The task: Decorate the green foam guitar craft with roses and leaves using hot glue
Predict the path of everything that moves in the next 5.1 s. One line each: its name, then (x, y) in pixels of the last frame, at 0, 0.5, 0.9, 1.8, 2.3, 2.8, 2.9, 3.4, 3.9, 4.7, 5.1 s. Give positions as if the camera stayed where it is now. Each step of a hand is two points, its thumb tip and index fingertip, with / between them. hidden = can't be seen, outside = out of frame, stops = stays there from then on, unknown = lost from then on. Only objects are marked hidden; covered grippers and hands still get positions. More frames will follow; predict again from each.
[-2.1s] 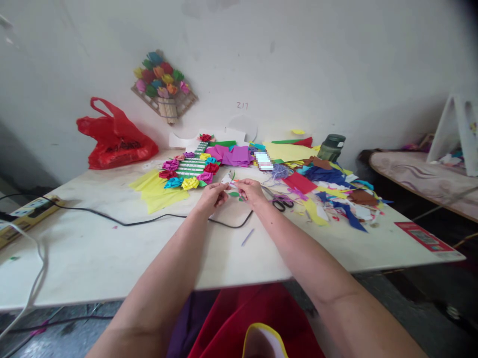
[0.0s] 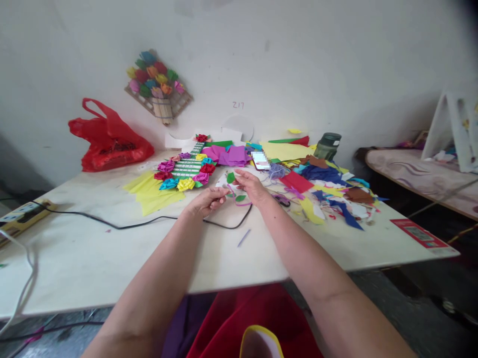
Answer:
right hand: (236, 177)/(235, 171) (234, 181)/(235, 174) (237, 181)/(237, 173) (240, 182)/(236, 182) (227, 184)/(234, 190) (228, 185)/(233, 190) (228, 184)/(233, 190) (229, 183)/(233, 189) stops

